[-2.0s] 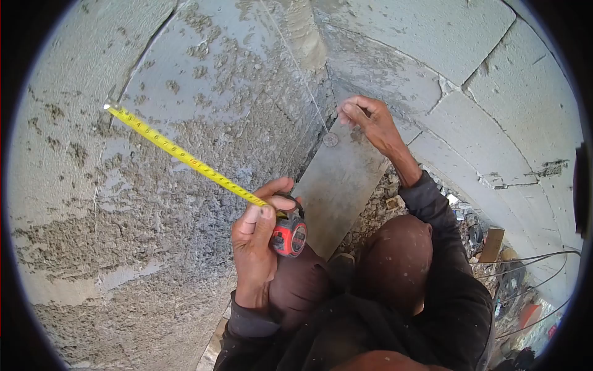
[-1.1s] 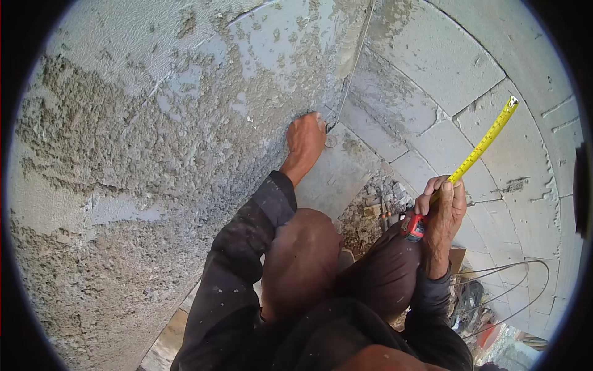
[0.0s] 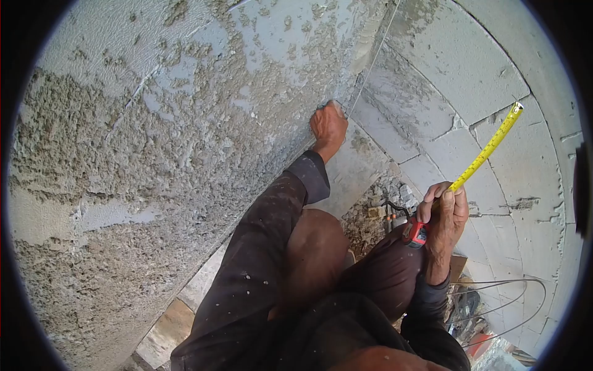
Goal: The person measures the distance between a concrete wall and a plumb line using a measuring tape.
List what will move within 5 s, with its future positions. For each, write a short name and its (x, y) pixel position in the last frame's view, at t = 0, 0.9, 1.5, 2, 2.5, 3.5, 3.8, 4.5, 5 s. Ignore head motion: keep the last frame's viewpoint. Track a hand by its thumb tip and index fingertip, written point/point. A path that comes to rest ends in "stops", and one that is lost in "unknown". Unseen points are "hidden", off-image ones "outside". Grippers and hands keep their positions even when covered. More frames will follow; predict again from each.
red and black tape measure with yellow blade: (418, 233) (395, 191) (436, 255) (438, 230) (427, 219) (427, 224) (434, 231) (435, 234) (431, 232)
left hand: (340, 110)/(334, 111) (386, 194)/(393, 169) (205, 206)/(191, 175) (101, 290)/(75, 303) (101, 282)/(74, 296) (157, 281)/(138, 278) (319, 187)/(325, 176) (350, 160)/(348, 149) (341, 209)/(352, 197)
right hand: (450, 189)/(439, 192) (406, 205)/(404, 204) (462, 207)/(449, 205) (439, 183)/(439, 193) (418, 177)/(420, 182) (427, 184)/(426, 193) (436, 192)/(434, 202) (438, 194)/(435, 204) (427, 192)/(425, 199)

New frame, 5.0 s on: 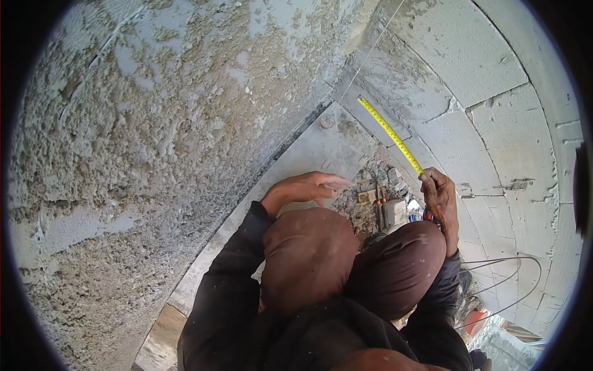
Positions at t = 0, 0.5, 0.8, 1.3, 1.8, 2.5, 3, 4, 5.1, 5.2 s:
red and black tape measure with yellow blade: (430, 214) (428, 212) (431, 218) (438, 229) (436, 227) (438, 227) (436, 227) (425, 206) (417, 200) (417, 200)
left hand: (337, 196)/(347, 182) (293, 219)/(298, 199) (346, 167)/(329, 150) (371, 142)/(366, 141) (352, 141)/(351, 138) (360, 176)/(358, 176) (364, 168)/(377, 144) (353, 287)/(363, 263) stops
right hand: (424, 175)/(422, 181) (423, 177)/(421, 180) (427, 181)/(425, 188) (433, 189)/(432, 198) (431, 188)/(428, 196) (435, 188)/(431, 196) (432, 187)/(428, 195) (414, 164)/(415, 168) (405, 160)/(404, 162) (404, 160)/(403, 161)

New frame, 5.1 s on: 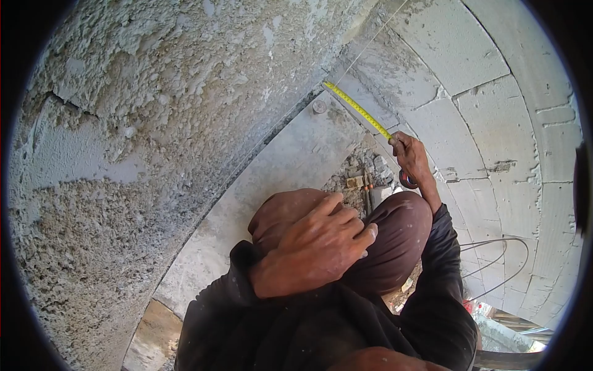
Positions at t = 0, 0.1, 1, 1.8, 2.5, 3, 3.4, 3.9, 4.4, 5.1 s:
right hand: (396, 142)/(394, 144) (395, 142)/(394, 143) (392, 139)/(394, 147) (391, 140)/(393, 146) (393, 141)/(392, 146) (392, 142)/(391, 147) (390, 142)/(392, 151) (388, 142)/(390, 152) (388, 143)/(390, 152) (405, 148)/(405, 159)

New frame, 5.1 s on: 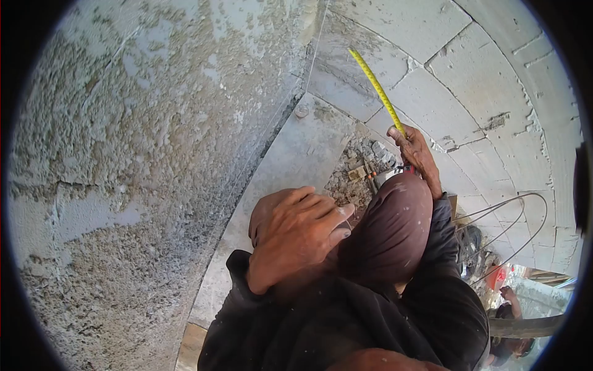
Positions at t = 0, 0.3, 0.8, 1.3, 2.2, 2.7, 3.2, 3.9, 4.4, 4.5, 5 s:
red and black tape measure with yellow blade: (408, 169) (414, 164) (384, 133) (329, 148) (371, 144) (451, 242) hidden hidden hidden hidden hidden
left hand: (344, 233)/(351, 208) (356, 187)/(351, 149) (377, 163)/(368, 135) (338, 134)/(329, 127) (385, 133)/(369, 149) (499, 222)/(429, 263) unknown
right hand: (389, 130)/(393, 140) (412, 115)/(402, 118) (391, 118)/(381, 116) (432, 119)/(426, 108) (390, 163)/(386, 150) (454, 283)/(438, 259) unknown

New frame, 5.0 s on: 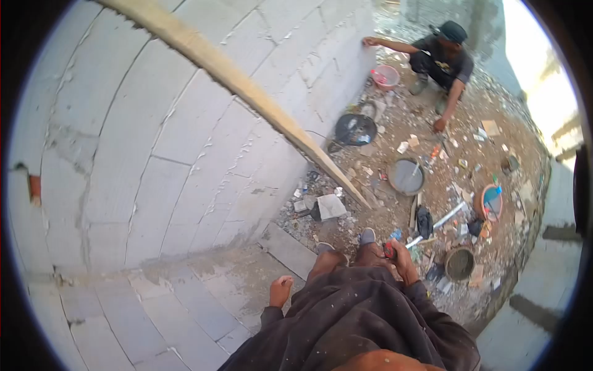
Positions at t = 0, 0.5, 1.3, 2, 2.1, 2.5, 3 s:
red and black tape measure with yellow blade: (390, 250) (255, 276) outside outside stops
left hand: (292, 280)/(290, 278) (244, 277)/(257, 262) outside outside stops
right hand: (394, 238)/(385, 242) (261, 292)/(235, 267) (46, 238)/(43, 230) unknown

